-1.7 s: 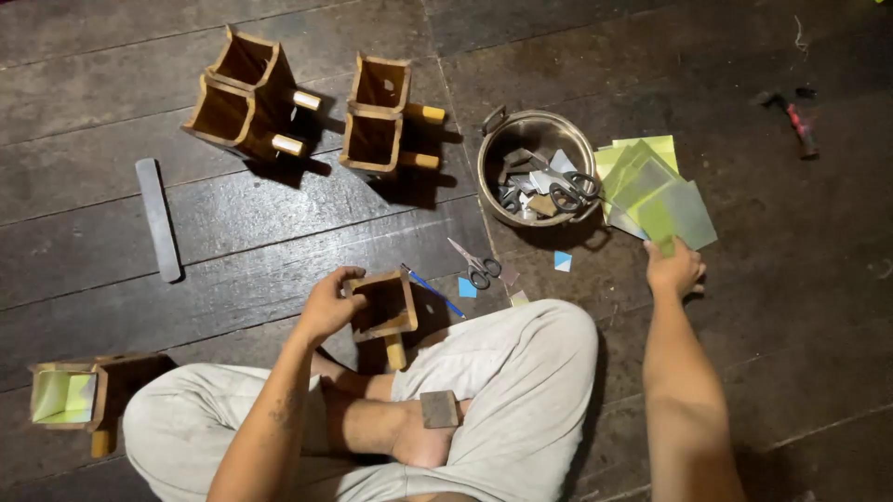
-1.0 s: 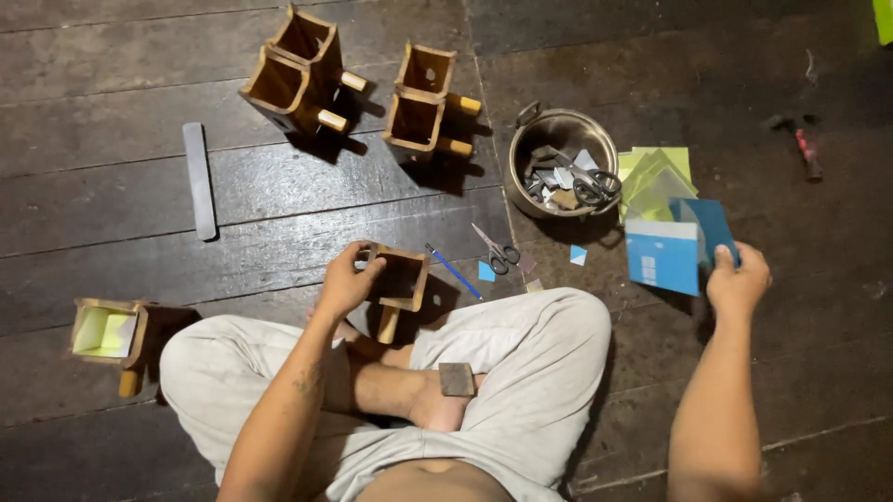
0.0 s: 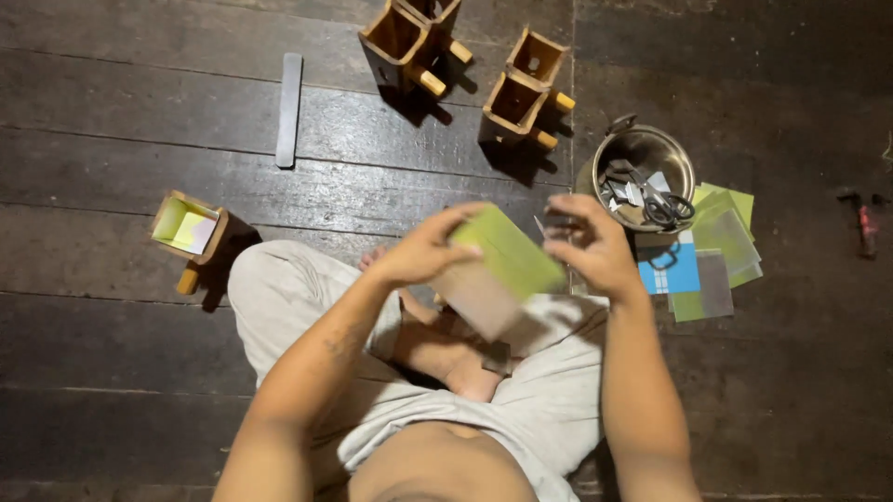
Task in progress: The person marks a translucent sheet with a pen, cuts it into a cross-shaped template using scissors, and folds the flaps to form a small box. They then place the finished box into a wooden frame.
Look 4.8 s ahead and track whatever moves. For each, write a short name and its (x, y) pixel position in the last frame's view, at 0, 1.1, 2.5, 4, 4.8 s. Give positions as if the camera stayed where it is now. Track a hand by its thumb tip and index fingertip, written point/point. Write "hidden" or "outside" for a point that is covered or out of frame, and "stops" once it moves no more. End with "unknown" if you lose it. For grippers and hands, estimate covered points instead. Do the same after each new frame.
green and lilac translucent sheet: (495, 271) (466, 269) (474, 279) stops
blue pen: hidden (525, 239) (521, 234) (523, 237) (559, 232)
left hand: (477, 257)/(487, 206) (448, 241)/(442, 221) (450, 244)/(448, 236) stops
right hand: (543, 249)/(552, 204) (500, 253)/(512, 245) (501, 252)/(509, 243) (504, 253)/(512, 245) (544, 220)/(549, 221)

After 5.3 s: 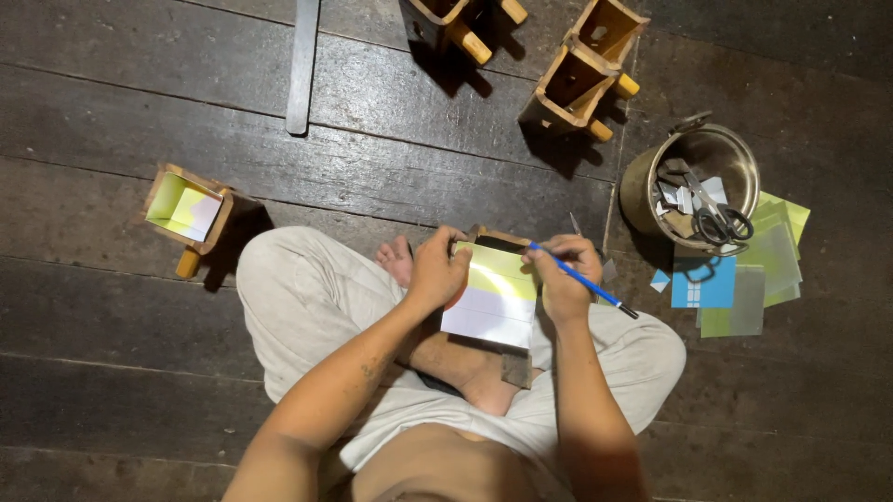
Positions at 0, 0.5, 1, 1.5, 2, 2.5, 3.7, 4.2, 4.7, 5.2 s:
blue pen: (583, 280) (534, 270) (525, 267) (525, 264) (526, 266) (575, 288) (573, 281) (551, 276) (555, 277) (552, 269)
right hand: (533, 249)/(554, 256) (491, 252)/(504, 254) (486, 253)/(495, 255) (485, 252)/(493, 254) (485, 252)/(493, 255) (527, 265)/(539, 268) (537, 263)/(544, 266) (508, 260)/(515, 259) stops

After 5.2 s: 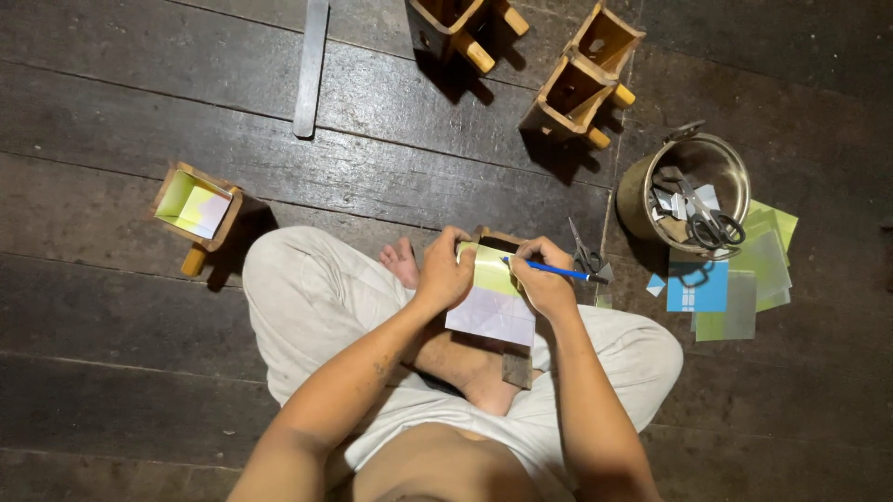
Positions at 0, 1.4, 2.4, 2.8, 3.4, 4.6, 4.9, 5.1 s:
green and lilac translucent sheet: (491, 294) (529, 297) (520, 304) (507, 311) (489, 305) stops
blue pen: (553, 269) (614, 400) (616, 335) (598, 315) (573, 296) stops
wooden frame with peg handle: (500, 243) hidden (489, 266) (502, 259) stops
left hand: (471, 250)/(469, 241) (481, 252)/(475, 243) (471, 282)/(466, 253) (474, 269)/(471, 260) stops
right hand: (513, 261)/(516, 262) (608, 380)/(588, 326) (566, 301)/(582, 285) (546, 290)/(552, 274) (522, 282)/(529, 267) (530, 278)/(533, 268) stops

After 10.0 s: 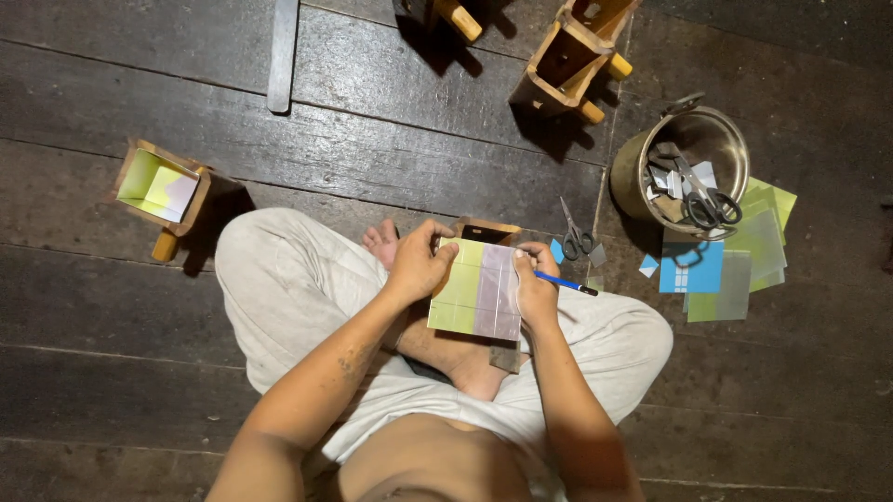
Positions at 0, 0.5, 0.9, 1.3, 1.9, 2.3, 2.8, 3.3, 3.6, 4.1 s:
blue pen: (564, 283) (564, 282) (517, 271) (509, 259) (508, 258) (508, 259) (505, 253) (509, 257) (527, 259) (557, 275)
right hand: (515, 254)/(514, 247) (541, 250)/(538, 237) (472, 252)/(482, 249) (471, 248)/(480, 249) (470, 248)/(479, 251) (470, 249)/(478, 253) (472, 245)/(477, 247) (470, 250)/(478, 251) (478, 242)/(486, 246) (517, 254)/(526, 260)

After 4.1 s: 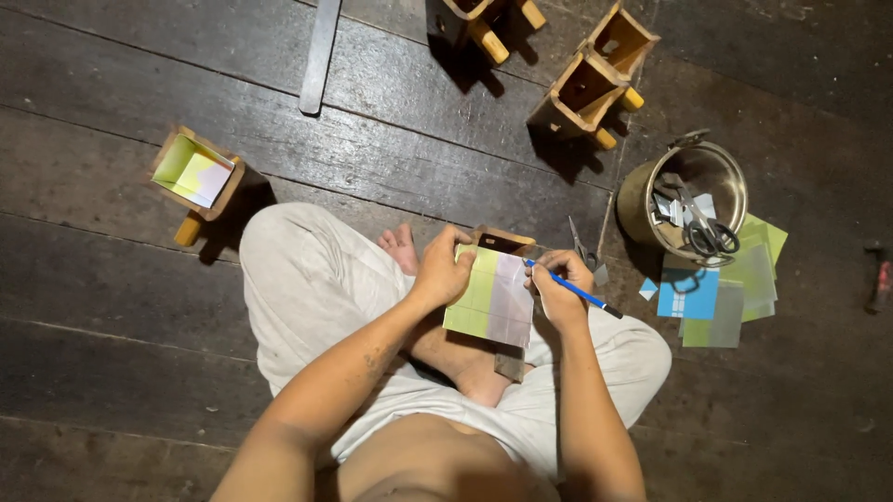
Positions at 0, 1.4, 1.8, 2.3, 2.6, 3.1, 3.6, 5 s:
green and lilac translucent sheet: (490, 296) (491, 294) (493, 292) (494, 295) (508, 284) (577, 284) (566, 296) (501, 290)
blue pen: (573, 289) (575, 286) (576, 284) (586, 300) (615, 360) (665, 383) (653, 364) (588, 290)
wooden frame with peg handle: (501, 244) (502, 243) (504, 244) (504, 245) (501, 258) (495, 286) (497, 260) (505, 241)
left hand: (471, 255)/(469, 244) (471, 253)/(470, 242) (473, 253)/(471, 241) (472, 253)/(469, 243) (475, 244)/(471, 232) (496, 248)/(493, 237) (478, 242)/(476, 233) (473, 257)/(477, 234)
right hand: (535, 267)/(543, 273) (538, 266)/(545, 273) (538, 267)/(545, 274) (561, 266)/(562, 257) (585, 312)/(588, 297) (619, 324)/(629, 314) (612, 314)/(618, 308) (536, 274)/(541, 257)

